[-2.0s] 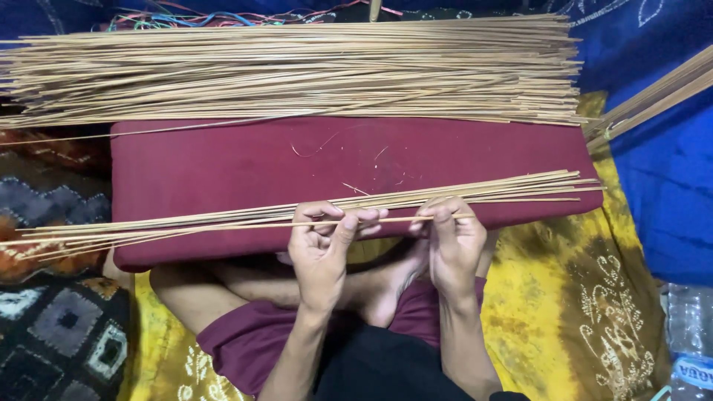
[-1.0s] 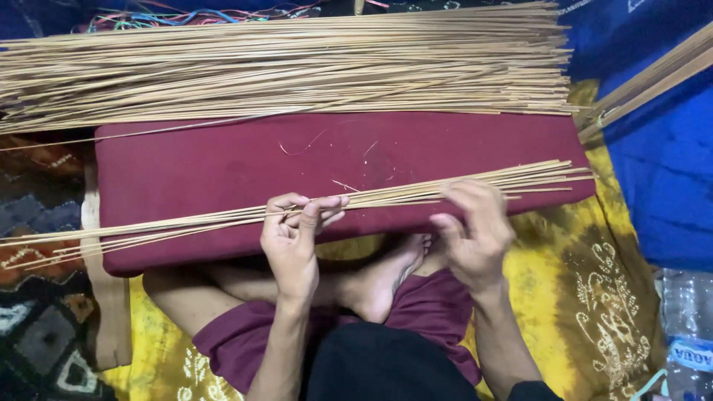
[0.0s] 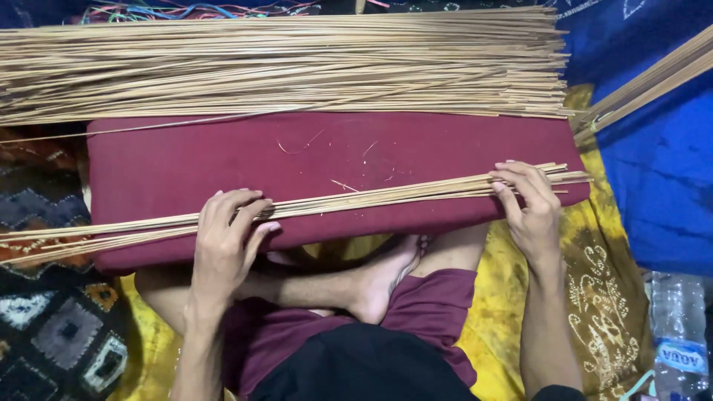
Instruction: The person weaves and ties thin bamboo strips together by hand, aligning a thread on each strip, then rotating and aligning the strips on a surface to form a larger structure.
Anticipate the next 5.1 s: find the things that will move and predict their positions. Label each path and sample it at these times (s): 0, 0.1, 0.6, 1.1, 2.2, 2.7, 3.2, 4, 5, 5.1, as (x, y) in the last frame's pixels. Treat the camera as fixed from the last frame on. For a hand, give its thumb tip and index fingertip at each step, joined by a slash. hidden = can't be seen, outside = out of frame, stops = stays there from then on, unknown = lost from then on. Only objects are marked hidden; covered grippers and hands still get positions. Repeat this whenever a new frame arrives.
small bundle of thin bamboo strips: (290, 208) (291, 208) (290, 212) (291, 214) (293, 213) (299, 218) (305, 211) (299, 222) stops
left hand: (276, 220)/(272, 202) (278, 221)/(271, 197) (277, 218)/(272, 210) (271, 220)/(271, 214) (276, 216)/(270, 211) (395, 212)/(380, 200) (417, 204)/(403, 197) (430, 217)/(412, 213) (438, 225)/(420, 216) (440, 225)/(421, 216)
right hand: (495, 181)/(492, 175) (481, 186)/(482, 171) (453, 196)/(454, 184) (448, 199)/(456, 189) (448, 197)/(456, 188) (442, 199)/(445, 196) (473, 191)/(488, 183) (649, 168)/(534, 140) (659, 176)/(539, 129) (654, 176)/(533, 131)

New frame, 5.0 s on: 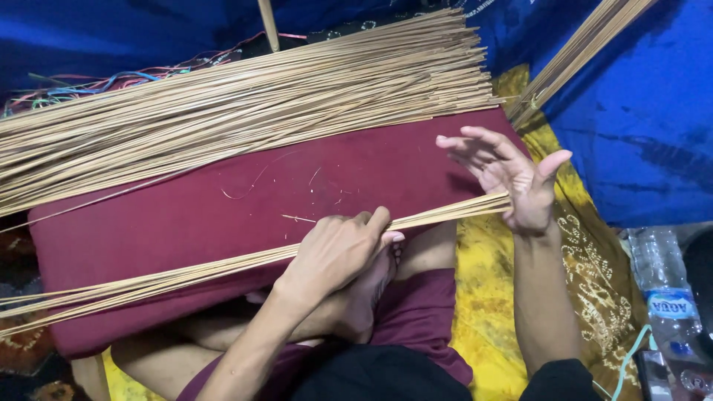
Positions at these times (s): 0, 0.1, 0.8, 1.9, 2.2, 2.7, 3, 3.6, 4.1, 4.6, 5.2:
small bundle of thin bamboo strips: (239, 263) (239, 263) (236, 260) (242, 250) (241, 257) (237, 258) (240, 256) (247, 253) (250, 246) stops
left hand: (388, 236)/(371, 230) (390, 236)/(372, 229) (385, 230)/(364, 229) (426, 223)/(397, 219) (432, 228)/(402, 223) (418, 227)/(396, 228) (410, 227)/(386, 223) (356, 224)/(341, 224) (326, 235)/(318, 224) (329, 227)/(322, 222) (323, 227)/(322, 220)
right hand: (568, 153)/(461, 126) (564, 154)/(456, 129) (429, 223)/(451, 193) (610, 150)/(511, 106) (573, 149)/(469, 112) (463, 184)/(452, 184) (454, 184)/(484, 210) (408, 220)/(403, 188) (417, 205)/(418, 200) stops

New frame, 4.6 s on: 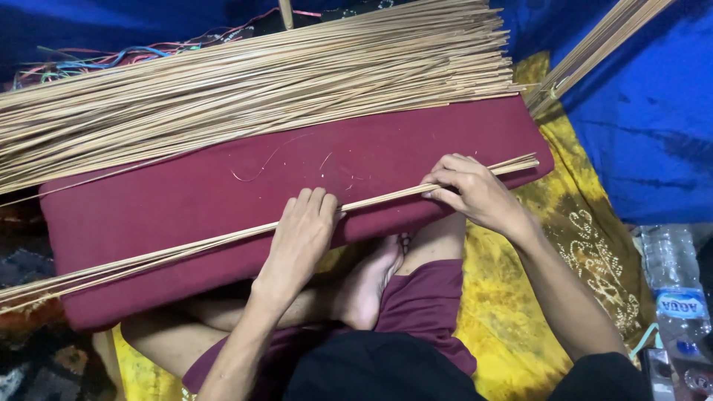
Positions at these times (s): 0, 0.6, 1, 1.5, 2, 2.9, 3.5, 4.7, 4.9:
left hand: (338, 216)/(332, 211) (333, 216)/(332, 209) (335, 217)/(332, 209) (334, 219)/(327, 210) (333, 215)/(327, 209) (332, 208)/(327, 209) (333, 205)/(325, 206) stops
right hand: (429, 195)/(427, 188) (427, 193)/(428, 188) (428, 191)/(429, 186) (426, 189)/(427, 181) (423, 189)/(422, 181) stops

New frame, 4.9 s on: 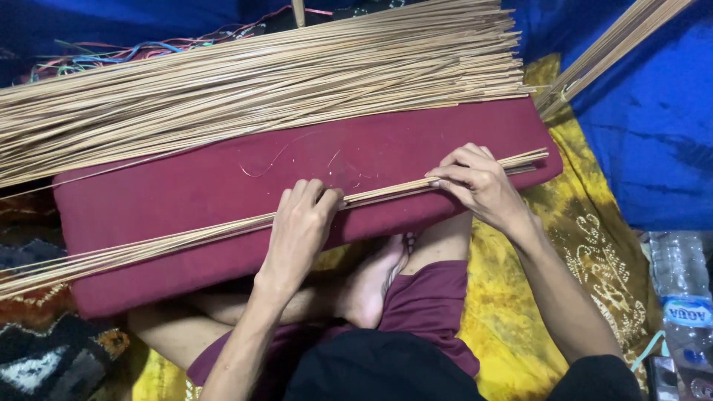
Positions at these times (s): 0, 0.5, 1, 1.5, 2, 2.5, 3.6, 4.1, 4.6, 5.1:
small bundle of thin bamboo strips: (267, 221) (267, 221) (267, 221) (267, 221) (266, 222) (266, 220) (266, 219) (265, 239) (275, 221) (276, 220)
left hand: (338, 200)/(338, 198) (337, 198)/(337, 197) (339, 200)/(338, 199) (336, 200)/(338, 199) (335, 199)/(337, 198) (335, 200)/(338, 197) (298, 226)/(288, 196) (293, 236)/(280, 224) (363, 218)/(353, 197) (380, 202)/(361, 197)
right hand: (434, 182)/(430, 177) (435, 182)/(429, 178) (433, 182)/(430, 176) (432, 182)/(429, 177) (434, 182)/(430, 175) (435, 180)/(431, 174) (433, 191)/(431, 172) (428, 194)/(439, 180) (420, 195)/(441, 188) (514, 158)/(531, 161)

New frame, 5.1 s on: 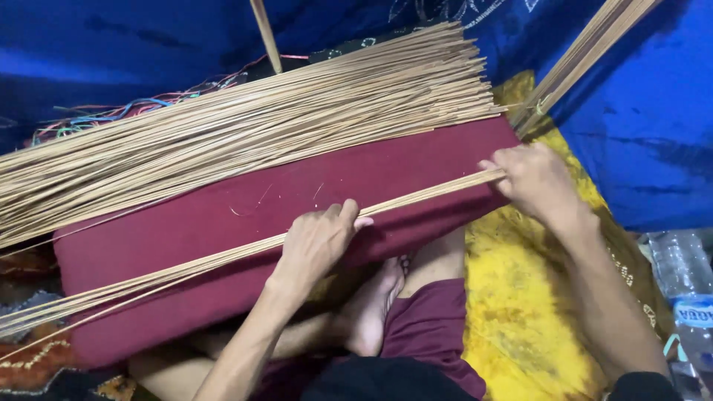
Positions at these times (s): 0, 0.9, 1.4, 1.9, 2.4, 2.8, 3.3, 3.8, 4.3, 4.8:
small bundle of thin bamboo strips: (262, 246) (215, 268) (226, 268) (243, 271) (244, 275) (234, 278) (226, 275) (223, 279) (203, 285) (212, 275)
left hand: (362, 222)/(344, 218) (390, 226)/(370, 222) (338, 240)/(318, 235) (341, 243)/(322, 243) (335, 250)/(318, 249) (307, 256)/(288, 257) (378, 227)/(352, 227) (383, 234)/(363, 236) (389, 231)/(371, 230) (288, 244)/(292, 233)
right hand: (488, 170)/(504, 172) (494, 163)/(453, 118) (451, 170)/(483, 192) (400, 214)/(428, 206) (406, 221)/(432, 212) (454, 176)/(480, 191) (515, 145)/(529, 189) (526, 133)/(435, 134) (412, 201)/(445, 216) (438, 185)/(454, 206)

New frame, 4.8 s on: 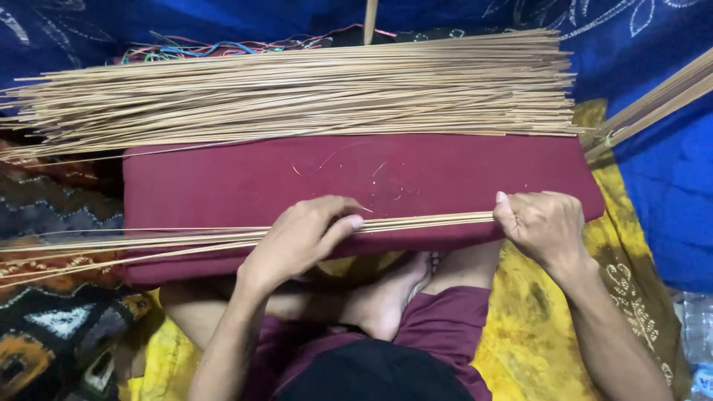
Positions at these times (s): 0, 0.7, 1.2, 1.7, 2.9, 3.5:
small bundle of thin bamboo strips: (273, 235) (291, 237) (288, 247) (312, 234) (323, 235) (323, 235)
left hand: (354, 220)/(355, 211) (368, 235)/(352, 232) (409, 228)/(394, 236) (329, 220)/(307, 226) (262, 230)/(252, 238) (258, 229)/(246, 234)
right hand: (506, 193)/(517, 218) (417, 226)/(452, 216) (410, 241)/(435, 229) (459, 221)/(484, 223) (474, 193)/(486, 205) (470, 197)/(480, 210)

